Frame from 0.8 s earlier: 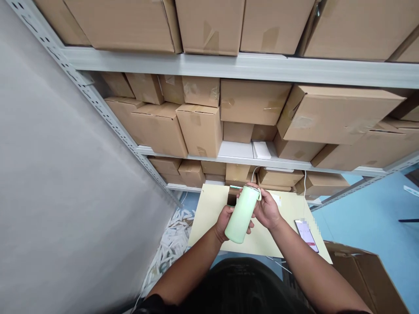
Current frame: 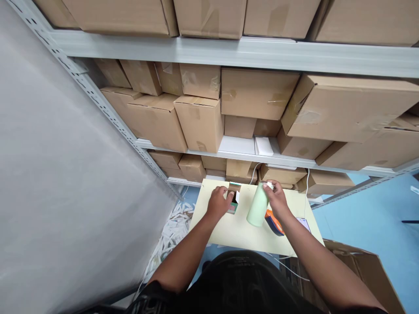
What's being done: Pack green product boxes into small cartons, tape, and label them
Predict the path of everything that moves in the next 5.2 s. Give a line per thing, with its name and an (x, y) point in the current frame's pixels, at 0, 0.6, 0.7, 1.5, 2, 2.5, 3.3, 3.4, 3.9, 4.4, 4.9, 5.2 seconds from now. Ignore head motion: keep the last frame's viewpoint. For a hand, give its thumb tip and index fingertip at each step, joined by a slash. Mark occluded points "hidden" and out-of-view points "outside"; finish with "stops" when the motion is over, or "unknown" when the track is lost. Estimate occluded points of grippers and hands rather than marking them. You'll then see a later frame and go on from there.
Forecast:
pale green bottle: (259, 204) (238, 187) (236, 190) (237, 198) hidden hidden hidden hidden hidden hidden hidden hidden
green product box with white lid: (233, 198) (232, 204) (233, 205) (236, 199) (238, 199) (234, 199) (235, 200) (235, 201) (234, 203) (213, 185) stops
left hand: (235, 194)/(231, 193) (227, 198)/(228, 200) (227, 199)/(228, 200) (230, 200)/(230, 201) (232, 202)/(234, 200) (233, 198)/(235, 193) (231, 203)/(234, 201) (231, 205)/(234, 201) (232, 211)/(228, 200) (213, 192)/(212, 183) (212, 211)/(209, 203) (209, 239)/(212, 235)
right hand: (265, 183)/(267, 182) (240, 180)/(247, 173) (239, 183)/(246, 176) (234, 198)/(239, 195) (241, 209)/(239, 199) (240, 208)/(238, 202) (240, 204)/(237, 200) (240, 205)/(237, 201) (237, 212)/(237, 201) (214, 195)/(216, 184) (231, 211)/(232, 202) (267, 228)/(268, 221)

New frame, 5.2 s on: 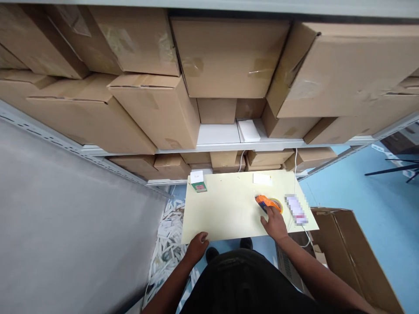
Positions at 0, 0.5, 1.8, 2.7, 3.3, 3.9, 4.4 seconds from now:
left hand: (206, 240)/(208, 234) (220, 248)/(222, 243) unknown
right hand: (262, 216)/(262, 208) (265, 211)/(264, 204) outside unknown

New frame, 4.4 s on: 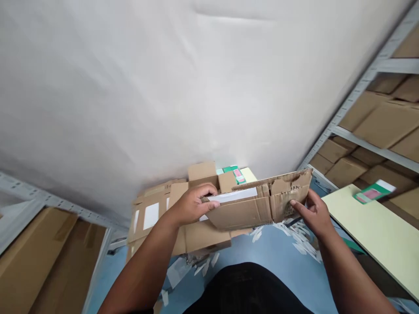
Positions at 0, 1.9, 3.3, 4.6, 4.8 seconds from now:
small brown carton: (259, 201) (418, 206) outside (415, 216) (416, 217)
left hand: (218, 202)/(215, 200) (389, 195)/(374, 196) (382, 197)/(382, 198) (379, 200)/(385, 200) (383, 202)/(388, 205)

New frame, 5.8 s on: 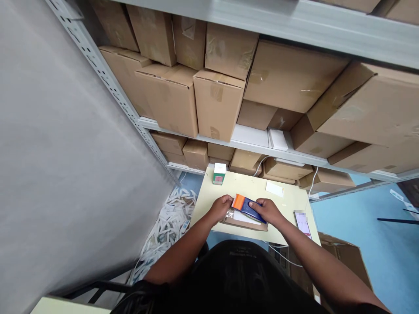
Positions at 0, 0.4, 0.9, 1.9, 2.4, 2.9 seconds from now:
orange and blue tape dispenser: (248, 208) (256, 213) (251, 216) (268, 214) (288, 221) (283, 230)
small brown carton: (244, 219) (244, 219) (244, 218) (249, 215) (253, 212) (252, 212)
left hand: (233, 199)/(234, 204) (217, 203)/(219, 207) (220, 214)/(222, 219) (236, 228)/(237, 201) stops
right hand: (249, 203)/(259, 213) (254, 207)/(263, 215) (251, 210)/(259, 216) (266, 209)/(277, 217) (283, 215)/(294, 222) (277, 217)/(280, 226)

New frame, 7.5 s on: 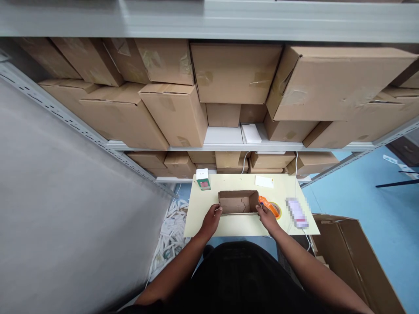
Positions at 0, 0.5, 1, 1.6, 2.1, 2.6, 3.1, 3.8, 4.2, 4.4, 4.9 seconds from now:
small brown carton: (238, 202) (241, 203) (239, 202) (240, 201) (238, 200) (239, 201) (240, 201) (234, 209) (224, 221) (207, 231) (152, 303)
left hand: (221, 208)/(221, 207) (221, 210)/(223, 208) (221, 212)/(221, 207) (223, 209)/(222, 207) (221, 205)/(221, 205) (224, 205)/(222, 204) (224, 205)/(223, 205) (213, 223)/(215, 222) (197, 248)/(199, 240) (161, 290)/(170, 279) outside

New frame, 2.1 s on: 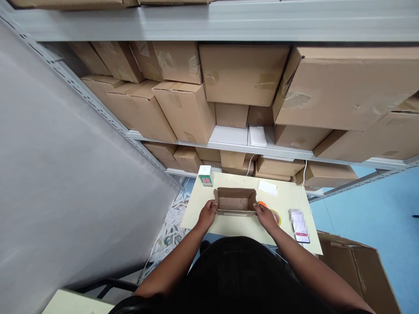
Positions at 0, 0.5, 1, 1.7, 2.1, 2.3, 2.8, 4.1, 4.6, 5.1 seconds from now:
small brown carton: (235, 201) (236, 202) (237, 203) (229, 209) (216, 218) (199, 225) (140, 277) outside outside outside
left hand: (217, 202)/(217, 203) (220, 203)/(219, 202) (220, 203)/(220, 203) (206, 218)/(208, 218) (185, 238)/(189, 231) (146, 266)/(157, 259) outside unknown
right hand: (255, 204)/(254, 212) (254, 205)/(253, 209) (255, 205)/(253, 209) (250, 206)/(248, 207) (236, 214)/(235, 212) (219, 224)/(219, 220) (165, 261)/(168, 256) outside outside outside

